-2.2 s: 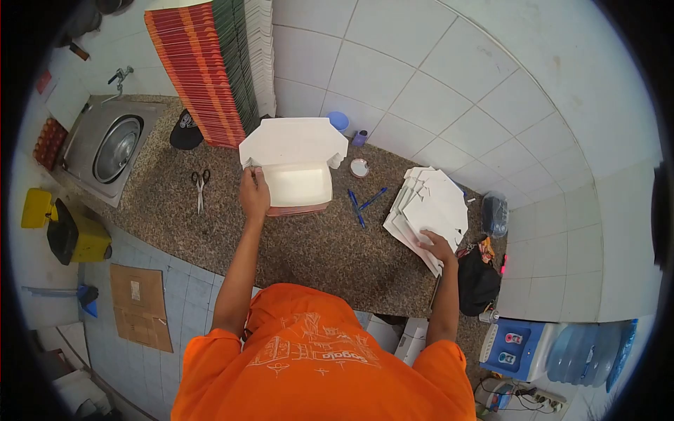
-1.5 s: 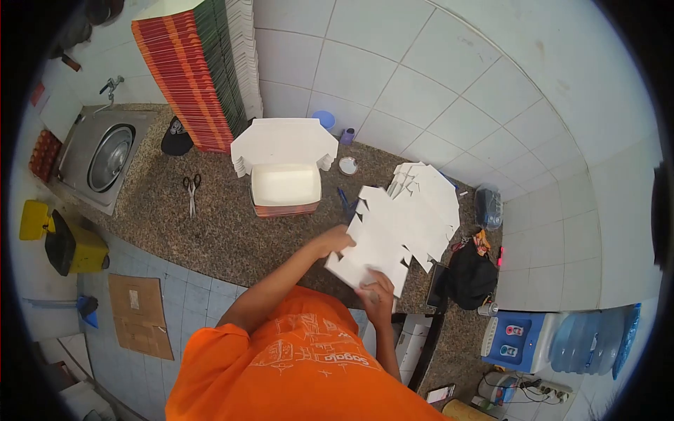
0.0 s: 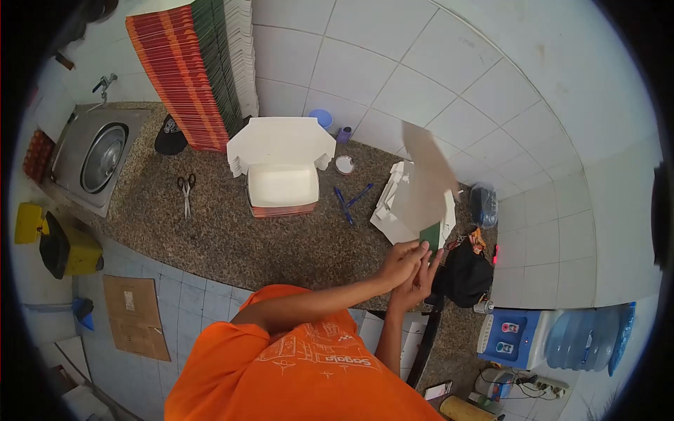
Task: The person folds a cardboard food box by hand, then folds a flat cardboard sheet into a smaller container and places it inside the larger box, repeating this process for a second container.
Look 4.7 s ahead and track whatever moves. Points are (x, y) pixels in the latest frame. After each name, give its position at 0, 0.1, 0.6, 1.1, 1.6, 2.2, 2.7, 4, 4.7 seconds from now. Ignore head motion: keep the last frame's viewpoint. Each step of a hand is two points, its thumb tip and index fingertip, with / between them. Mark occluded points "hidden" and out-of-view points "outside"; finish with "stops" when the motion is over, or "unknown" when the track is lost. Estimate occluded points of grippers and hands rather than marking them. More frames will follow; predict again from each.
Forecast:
red and green foldable cardboard box: (425, 195) (418, 196) (364, 302) (371, 290) (368, 274) (344, 279) (338, 272) (377, 265) (364, 238)
left hand: (425, 244)/(430, 251) (426, 245)/(431, 252) (373, 272)/(378, 265) (378, 278)/(391, 263) (352, 246)/(363, 233) (354, 288)/(356, 289) (352, 261)/(353, 270) (372, 244)/(382, 249) (346, 264)/(341, 222)
right hand: (419, 262)/(426, 249) (422, 262)/(427, 249) (381, 286)/(382, 274) (382, 284)/(385, 276) (396, 283)/(413, 263) (379, 268)/(381, 251) (368, 259)/(365, 247) (397, 259)/(409, 256) (426, 244)/(406, 232)

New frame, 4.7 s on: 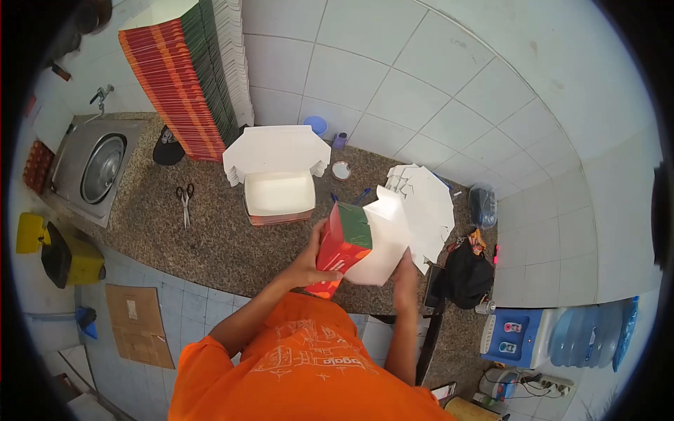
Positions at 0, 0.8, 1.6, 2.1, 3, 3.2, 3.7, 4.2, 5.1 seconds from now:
stack of nested open food boxes: (278, 182) (278, 182) (268, 195) (271, 191) (277, 188) (277, 189) (273, 187) (271, 187) (271, 182)
red and green foldable cardboard box: (360, 244) (325, 219) (271, 173) stops
left hand: (342, 270)/(337, 229) (267, 231)/(263, 198) (264, 235)/(258, 227) (262, 232)/(258, 229) (265, 228)/(247, 199) (267, 224)/(249, 198) (260, 204)/(246, 194) (232, 173)/(234, 177) (232, 176)/(233, 177)
right hand: (423, 248)/(403, 236) (336, 231)/(335, 220) (310, 176)/(317, 168) (268, 226)/(271, 213) (251, 208)/(256, 202) (247, 211)/(257, 205) (307, 162)/(315, 165) (305, 171)/(305, 177) (389, 246)/(399, 222)

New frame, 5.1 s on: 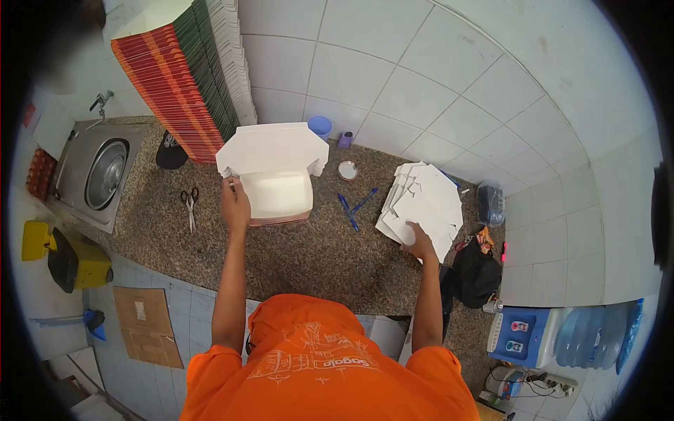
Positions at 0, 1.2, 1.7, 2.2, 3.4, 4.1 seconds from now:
red and green foldable cardboard box: (430, 210) (411, 251) (425, 230) (409, 228) (411, 210) (360, 297)
red and green foldable cardboard box: hidden (383, 208) (422, 234) stops
left hand: (236, 181)/(237, 182) (384, 251)/(382, 248) (410, 251)/(402, 226) (431, 238)/(434, 233) (402, 259)/(408, 263) (345, 286)/(355, 267)
right hand: (397, 246)/(407, 222) (380, 294)/(383, 290) (423, 281)/(428, 274) (444, 292)/(453, 268) (389, 274)/(400, 268) (362, 289)/(364, 278)

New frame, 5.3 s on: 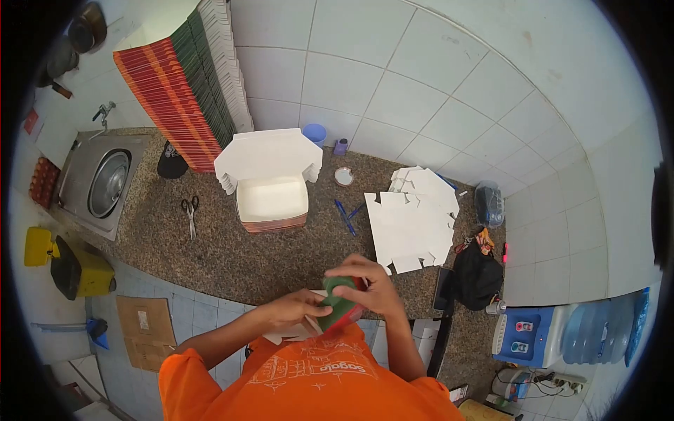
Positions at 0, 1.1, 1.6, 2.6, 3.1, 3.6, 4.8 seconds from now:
stack of nested open food boxes: (272, 191) (272, 191) (272, 191) (272, 191) (272, 191) (269, 205) (269, 194)
red and green foldable cardboard box: (321, 313) (325, 257) (361, 267) (380, 243) (333, 198) (264, 185) (262, 182)
left hand: (331, 307)/(336, 315) (342, 243)/(349, 254) (352, 263)/(362, 258) (368, 302)/(371, 254) (242, 234)/(245, 222) (265, 244)/(259, 236) (266, 234)/(244, 211)
right hand: (339, 290)/(333, 268) (358, 271)/(364, 253) (377, 264)/(391, 258) (418, 253)/(410, 246) (344, 228)/(343, 218) (299, 181)/(303, 170) (248, 221)/(253, 214)

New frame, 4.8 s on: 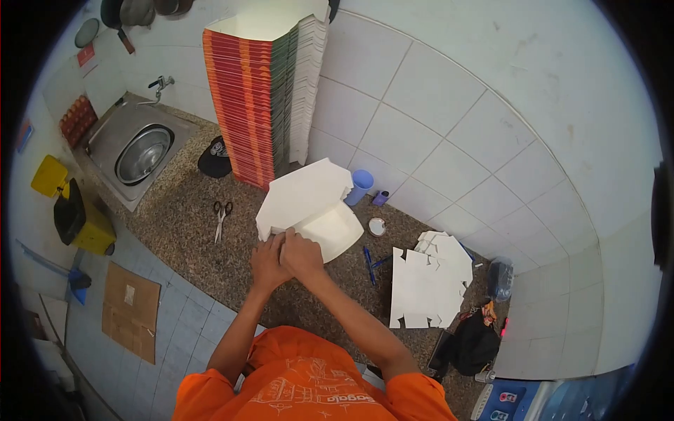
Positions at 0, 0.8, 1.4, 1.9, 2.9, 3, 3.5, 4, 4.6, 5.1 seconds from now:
red and green foldable cardboard box: (427, 287) (427, 287) (452, 292) (448, 286) (427, 267) (410, 280) (439, 287) (440, 267) (453, 308) (385, 332)
flat white cardboard box blank: hidden hidden hidden hidden hidden (431, 284) (443, 272) stops
left hand: (300, 262)/(285, 234) (315, 271)/(317, 263) (374, 298)/(377, 297) (376, 316)/(378, 313) (390, 274)/(396, 276) (384, 285)/(385, 279) (431, 319)/(426, 300) (443, 309)/(448, 311) (421, 319)/(429, 311) (374, 330)/(380, 315)
right hand: (287, 245)/(293, 240) (349, 209)/(349, 211) (437, 311)/(441, 312) (433, 307)/(433, 307) (401, 327)/(402, 320) (392, 334)/(399, 322) (398, 339)/(416, 319) (439, 329)/(454, 316) (460, 334)/(464, 318) (386, 340)/(390, 329)

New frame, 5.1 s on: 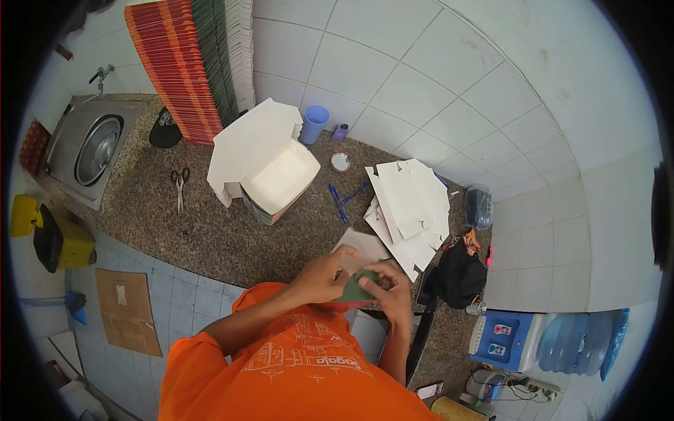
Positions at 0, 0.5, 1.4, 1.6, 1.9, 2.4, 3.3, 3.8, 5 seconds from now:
stack of nested open food boxes: (271, 177) (271, 177) (271, 177) (271, 177) (271, 177) (271, 177) (271, 177) (271, 177) (237, 182)
red and green foldable cardboard box: (358, 274) (353, 272) (323, 300) (328, 297) (327, 305) (335, 217) (370, 276) (349, 246) (269, 158)
left hand: (347, 273)/(352, 256) (319, 244)/(329, 214) (341, 299)/(340, 307) (340, 288)/(342, 301) (345, 291)/(348, 292) (354, 232)/(360, 243) (330, 257)/(347, 247) (324, 254)/(343, 242) (265, 219)/(262, 212)
right hand: (362, 282)/(365, 269) (389, 286)/(406, 260) (349, 301)/(345, 285) (356, 279)/(358, 262) (348, 275)/(345, 268) (358, 250)/(372, 233) (397, 255)/(409, 218) (382, 221)/(389, 212) (290, 150)/(289, 130)

